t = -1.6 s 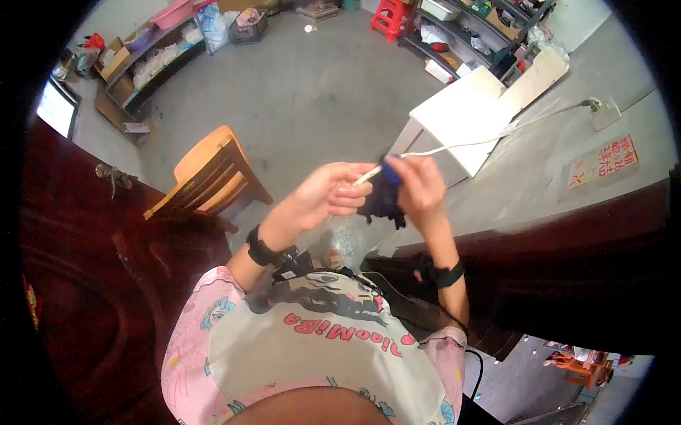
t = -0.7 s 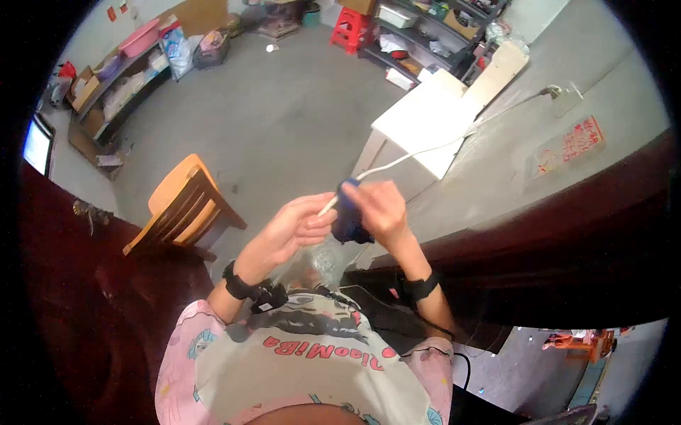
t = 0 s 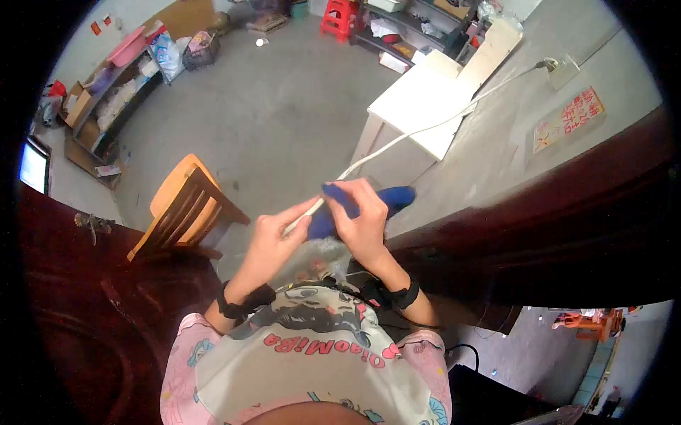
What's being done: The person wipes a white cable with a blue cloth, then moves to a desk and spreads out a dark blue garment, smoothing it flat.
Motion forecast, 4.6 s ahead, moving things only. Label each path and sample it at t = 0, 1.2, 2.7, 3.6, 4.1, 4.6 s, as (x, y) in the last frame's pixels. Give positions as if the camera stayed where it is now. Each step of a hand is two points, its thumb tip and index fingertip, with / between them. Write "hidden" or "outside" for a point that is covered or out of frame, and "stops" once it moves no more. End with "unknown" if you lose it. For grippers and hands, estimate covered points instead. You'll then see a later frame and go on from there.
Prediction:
white power cable: (378, 152) (388, 162) (364, 125) (342, 136) (343, 147) (330, 156)
blue and black cloth: (349, 207) (360, 199) (375, 163) (319, 188) (301, 210) (297, 216)
left hand: (308, 216)/(315, 193) (288, 260)/(305, 231) (226, 202)/(254, 199) (279, 235)/(287, 210) (284, 247)/(287, 224) (295, 253)/(297, 236)
right hand: (334, 191)/(340, 180) (388, 167)/(387, 160) (411, 133)/(401, 122) (343, 139)/(320, 136) (321, 165)/(310, 169) (317, 189)/(302, 191)

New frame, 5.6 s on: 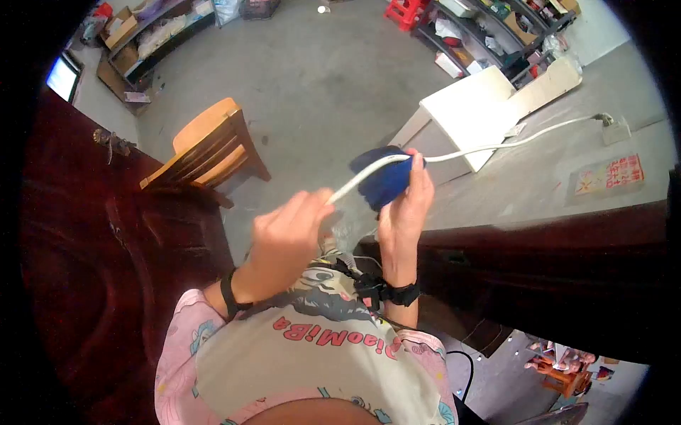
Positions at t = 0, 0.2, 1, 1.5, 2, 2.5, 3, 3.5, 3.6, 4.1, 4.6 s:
white power cable: (410, 158) (428, 144) (419, 134) (414, 125) (421, 116) (423, 116) (427, 127) (436, 155) (439, 159) (460, 156) (455, 165)
blue and black cloth: (383, 177) (363, 186) (373, 164) (341, 169) (373, 159) (346, 163) (434, 167) (357, 179) (357, 199) (393, 170) (383, 197)
left hand: (331, 207)/(325, 195) (349, 219)/(346, 207) (352, 222)/(352, 211) (348, 201)/(343, 193) (364, 205)/(357, 200) (355, 186)/(349, 183) (337, 169)/(330, 168) (323, 177)/(321, 175) (334, 183)/(327, 179) (329, 179)/(326, 176) (321, 180)/(318, 178)
right hand: (426, 153)/(407, 149) (411, 159)/(391, 155) (413, 137)/(391, 141) (390, 137)/(372, 140) (407, 143)/(388, 141) (398, 145)/(371, 140) (495, 122)/(464, 119) (362, 182)/(356, 150) (371, 186)/(369, 160) (402, 165)/(406, 144) (399, 184)/(394, 168)

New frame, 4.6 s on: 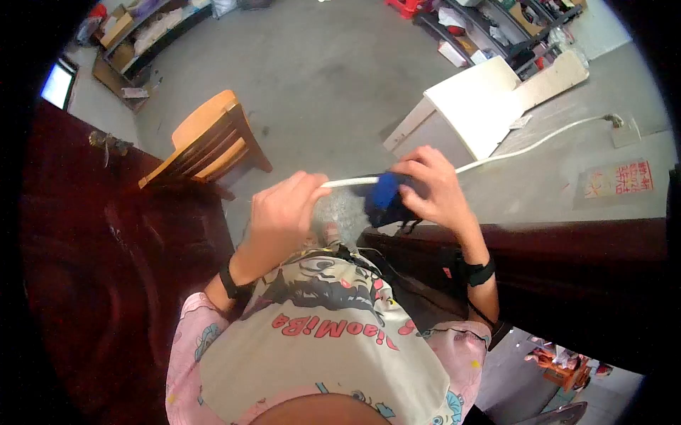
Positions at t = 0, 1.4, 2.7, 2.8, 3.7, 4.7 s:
white power cable: (464, 169) (467, 176) (470, 190) (470, 189) (473, 200) (473, 196)
blue and black cloth: (388, 200) (405, 206) (401, 218) (401, 218) (402, 226) (403, 223)
left hand: (323, 185)/(320, 182) (327, 197)/(323, 194) (343, 222)/(339, 210) (343, 223)/(339, 210) (342, 226)/(338, 213) (349, 218)/(343, 207)
right hand: (405, 187)/(400, 169) (408, 192)/(401, 188) (404, 211)/(400, 209) (404, 210)/(400, 208) (410, 221)/(403, 218) (412, 217)/(404, 215)

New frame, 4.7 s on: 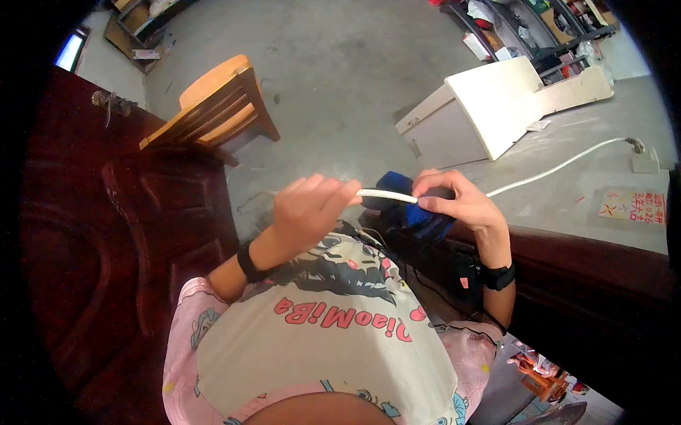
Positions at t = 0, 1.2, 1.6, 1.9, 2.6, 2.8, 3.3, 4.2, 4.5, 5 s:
white power cable: (494, 192) (488, 174) (450, 166) (453, 157) (399, 147) (393, 138) (440, 153) (417, 125) (410, 126) (447, 125)
blue and black cloth: (414, 209) (420, 164) (356, 180) (366, 172) (406, 168) (405, 152) (365, 173) (316, 165) (310, 149) (367, 140)
left hand: (358, 196)/(353, 184) (348, 197)/(348, 189) (349, 178)/(348, 167) (325, 183)/(318, 193) (325, 158)/(311, 190) (321, 142)/(308, 171) (343, 181)/(338, 173) (308, 162)/(317, 150) (306, 148)/(310, 139) (295, 139)/(297, 132)
right hand: (425, 205)/(416, 200) (433, 186)/(438, 170) (368, 161)/(370, 158) (374, 162)/(380, 156) (418, 145)/(421, 138) (411, 139)/(414, 134) (358, 171)/(362, 150) (337, 176)/(324, 161) (340, 150)/(315, 125) (383, 129)/(377, 101)

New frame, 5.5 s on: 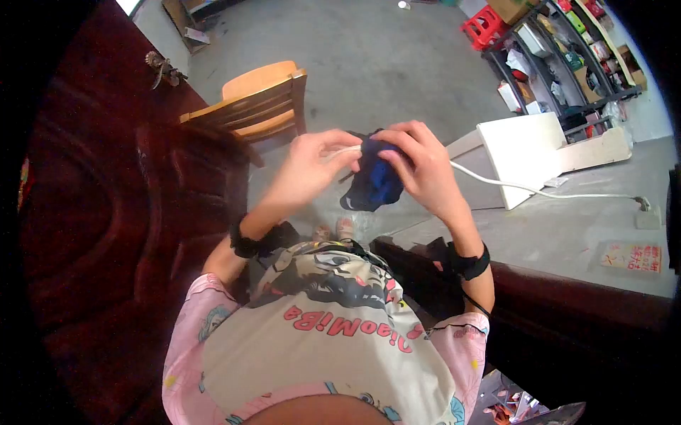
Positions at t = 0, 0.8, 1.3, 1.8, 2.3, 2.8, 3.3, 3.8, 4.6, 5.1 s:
white power cable: (462, 169) (459, 179) (478, 187) (474, 173) (469, 168) (475, 150) (478, 168) (467, 171) (472, 186) (434, 153)
blue and black cloth: (375, 174) (389, 168) (394, 179) (393, 180) (398, 165) (415, 143) (428, 155) (409, 161) (394, 204) (435, 170)
left hand: (357, 151)/(361, 146) (353, 150)/(358, 140) (363, 157)/(366, 150) (352, 158)/(354, 152) (358, 156)/(360, 152) (382, 163)/(384, 156) (367, 168)/(376, 166) (366, 169)/(375, 170) (367, 189)/(372, 183) (340, 193)/(337, 196)
right hand: (383, 151)/(384, 135) (390, 161)/(397, 149) (390, 165)/(400, 149) (400, 167)/(406, 153) (398, 161)/(403, 149) (406, 157)/(410, 142) (419, 169)/(423, 157) (392, 186)/(395, 166) (408, 188)/(416, 164) (462, 155)/(470, 141)

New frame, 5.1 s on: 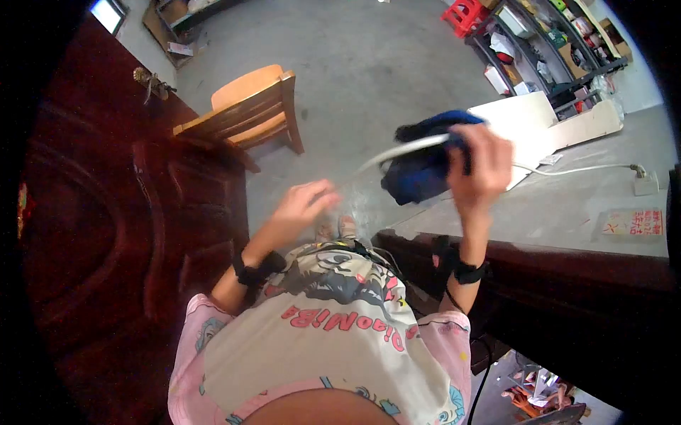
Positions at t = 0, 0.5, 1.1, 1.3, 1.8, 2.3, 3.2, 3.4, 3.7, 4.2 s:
white power cable: (426, 142) (414, 83) (380, 104) (381, 123) (456, 142) (383, 153) (439, 108) (422, 145) (454, 195) (354, 172)
blue and black cloth: (428, 159) (459, 133) (437, 163) (433, 167) (369, 150) (400, 176) (475, 156) (446, 165) (346, 169) (380, 188)
left hand: (334, 193)/(331, 197) (273, 191)/(279, 199) (274, 167)/(285, 155) (287, 169)/(295, 150) (316, 96)/(379, 146) (328, 185)/(316, 185) (316, 171)/(330, 162) (323, 176)/(330, 160) (338, 181)/(335, 173) (319, 190)/(314, 183)
right hand: (454, 141)/(460, 127) (489, 106)/(499, 98) (457, 144)/(470, 125) (449, 147)/(463, 128) (370, 159)/(357, 120) (417, 160)/(422, 143) (511, 138)/(522, 120) (472, 140)/(479, 111) (361, 169)/(345, 143) (387, 159)/(382, 147)

